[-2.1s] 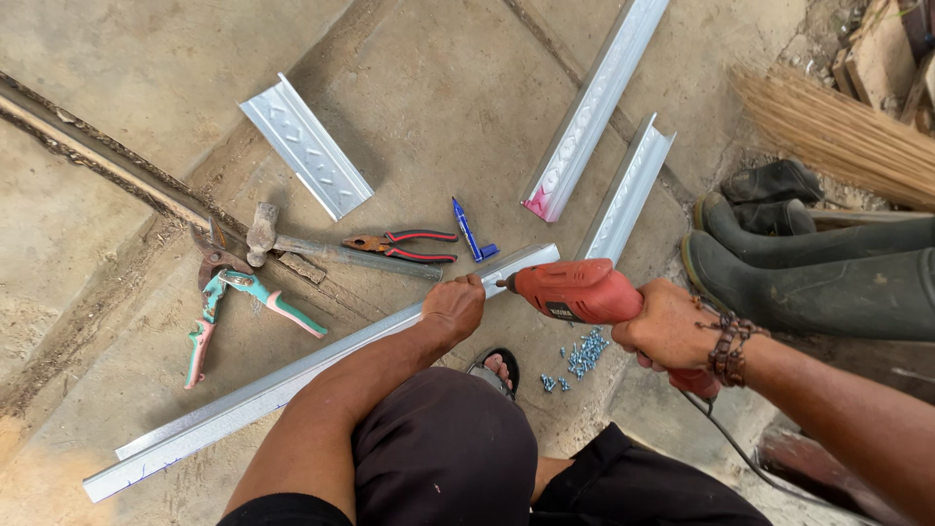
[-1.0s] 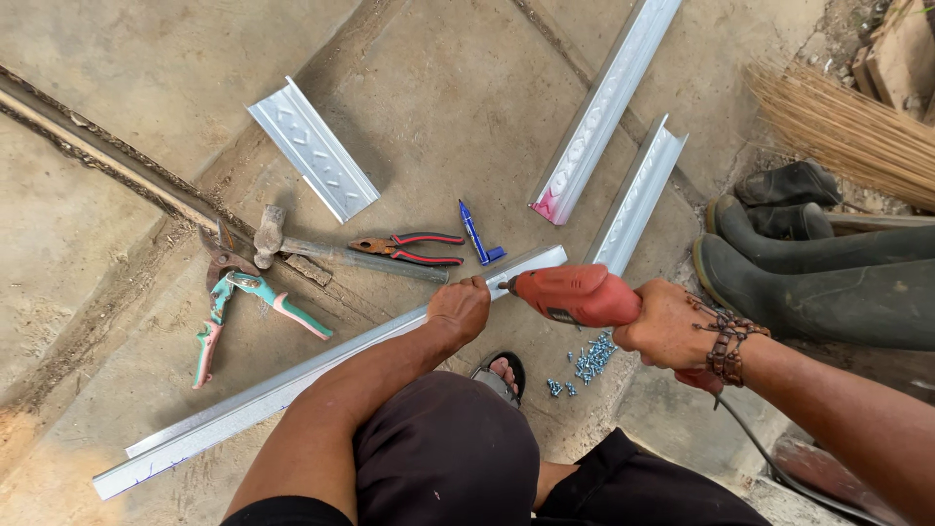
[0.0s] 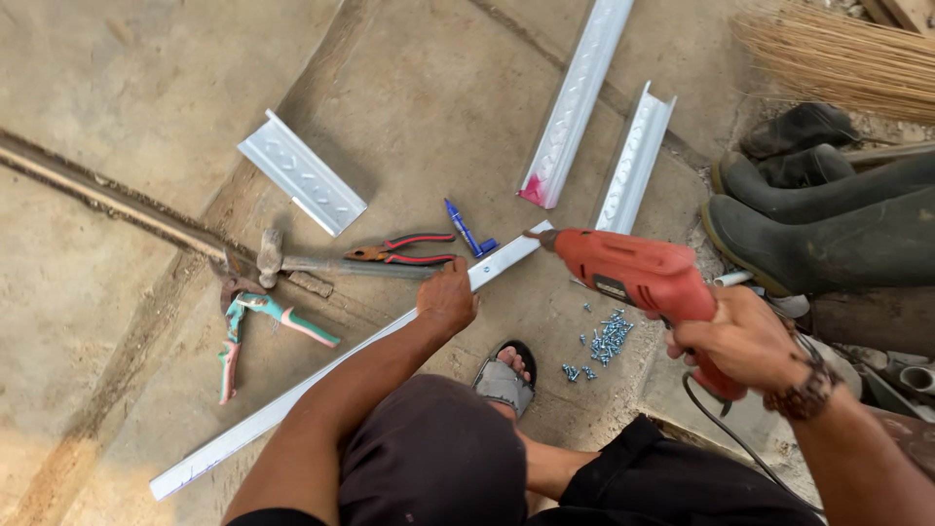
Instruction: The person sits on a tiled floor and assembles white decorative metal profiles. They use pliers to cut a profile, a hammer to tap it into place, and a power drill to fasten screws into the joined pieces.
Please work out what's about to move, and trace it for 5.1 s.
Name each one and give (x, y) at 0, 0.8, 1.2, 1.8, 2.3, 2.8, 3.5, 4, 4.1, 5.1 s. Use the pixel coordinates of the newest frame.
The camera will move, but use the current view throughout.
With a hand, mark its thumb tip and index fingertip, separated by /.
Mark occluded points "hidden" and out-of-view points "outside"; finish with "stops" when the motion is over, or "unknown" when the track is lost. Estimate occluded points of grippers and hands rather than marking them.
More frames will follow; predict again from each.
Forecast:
red power drill: (646, 278) (737, 289) (689, 286) (602, 313) (594, 316) (605, 314) (622, 315) (601, 352) (597, 351) (572, 336)
long white metal profile: (351, 361) (397, 329) (397, 329) (397, 329) (397, 329) (397, 329) (397, 329) (363, 365) stops
small metal screw: hidden hidden hidden hidden hidden (469, 232) (469, 247) (486, 314) (484, 315) (468, 309)
left hand: (479, 300)/(460, 273) (578, 319)/(574, 317) (502, 228)/(513, 218) (446, 201)/(457, 210) (439, 204)/(452, 214) (440, 206)/(450, 213) (421, 342)/(406, 284) (428, 354)/(443, 296) (430, 347)/(449, 293) (437, 344)/(454, 294)
right hand: (672, 334)/(676, 340) (730, 350)/(719, 313) (692, 353)/(675, 321) (625, 389)/(601, 351) (615, 392)/(595, 349) (625, 387)/(595, 336) (658, 381)/(627, 361) (644, 412)/(638, 395) (639, 412)/(632, 394) (611, 392)/(611, 382)

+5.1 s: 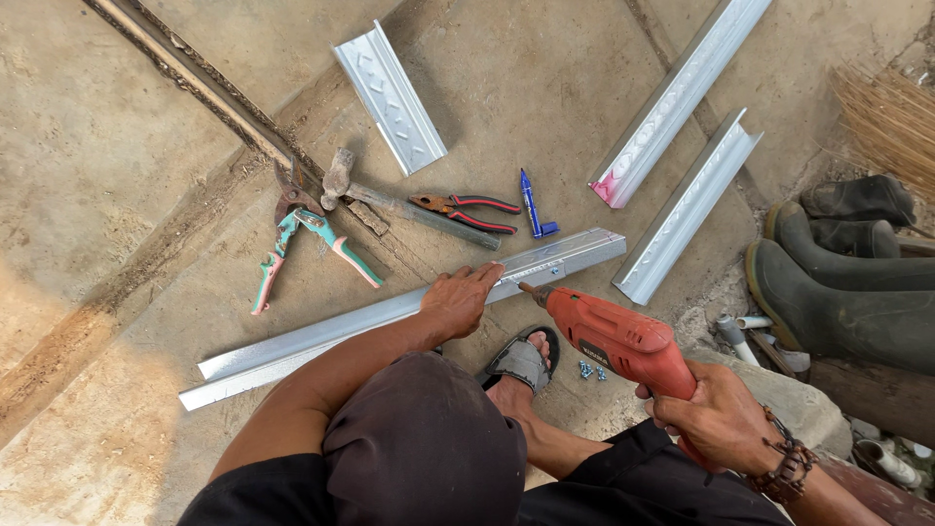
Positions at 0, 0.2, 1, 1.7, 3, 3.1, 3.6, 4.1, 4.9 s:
red power drill: (621, 340) (622, 341) (621, 309) (613, 293) (598, 283) (601, 283) (600, 278) (599, 284) (605, 292)
small metal screw: (522, 286) (522, 287) (520, 278) (515, 272) (509, 269) stops
left hand: (469, 310)/(498, 266) (469, 309)/(498, 266) (478, 301)/(478, 284) (474, 304)/(471, 283) (481, 300)/(478, 280) (479, 303)/(478, 281) (479, 303)/(477, 283) (479, 299)/(477, 281) (485, 296)/(490, 263)
right hand: (650, 403)/(646, 394) (652, 403)/(646, 391) (645, 358)/(667, 372) (645, 342)/(674, 361) (640, 326)/(665, 327) (637, 327)/(665, 328) (638, 323)/(666, 333) (635, 325)/(662, 332) (639, 342)/(669, 355)

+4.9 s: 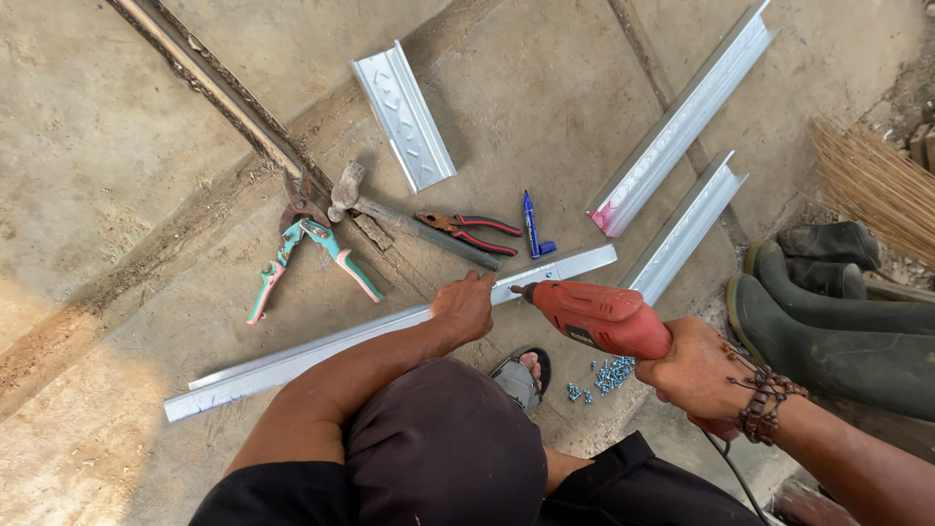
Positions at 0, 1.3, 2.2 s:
right hand: (637, 372)/(665, 385) (631, 347)/(656, 348) (637, 355)/(658, 354)

